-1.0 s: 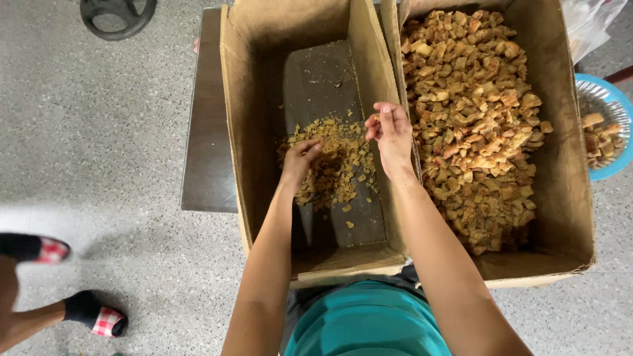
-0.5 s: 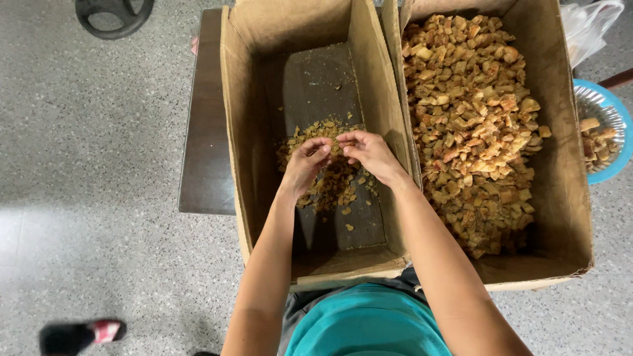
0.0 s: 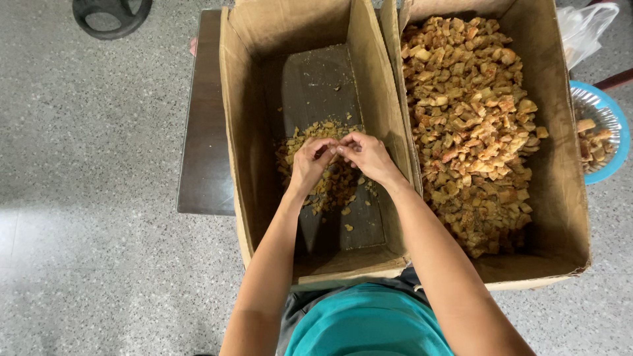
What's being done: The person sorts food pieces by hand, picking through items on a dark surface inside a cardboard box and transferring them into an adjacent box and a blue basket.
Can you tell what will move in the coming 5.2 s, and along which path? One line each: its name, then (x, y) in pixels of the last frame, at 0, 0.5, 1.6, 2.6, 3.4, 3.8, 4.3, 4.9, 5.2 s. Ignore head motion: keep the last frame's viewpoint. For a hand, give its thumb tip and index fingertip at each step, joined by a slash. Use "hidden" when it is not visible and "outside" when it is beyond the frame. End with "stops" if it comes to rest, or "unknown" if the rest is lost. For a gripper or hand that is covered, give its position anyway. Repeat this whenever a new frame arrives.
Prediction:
pile of small fried food crumbs: (328, 167) (331, 160) (321, 160) (317, 160) (318, 156) (315, 155) (315, 155) (323, 161) (317, 166)
small fried food piece: (335, 147) (502, 109) hidden hidden hidden hidden hidden hidden hidden
left hand: (335, 150)/(335, 143) (329, 154)/(326, 149) (364, 213)/(378, 209) (363, 198)/(372, 192) (365, 192)/(370, 180) (359, 162)/(359, 141) (313, 211)/(306, 191) (330, 230)/(317, 201) (327, 235)/(315, 205)
right hand: (340, 150)/(339, 148) (487, 111)/(490, 92) (395, 129)/(388, 122) (392, 133)/(385, 131) (391, 138)/(385, 127) (395, 140)/(401, 119) (394, 145)/(400, 124) (543, 101)/(557, 73) (611, 28)/outside

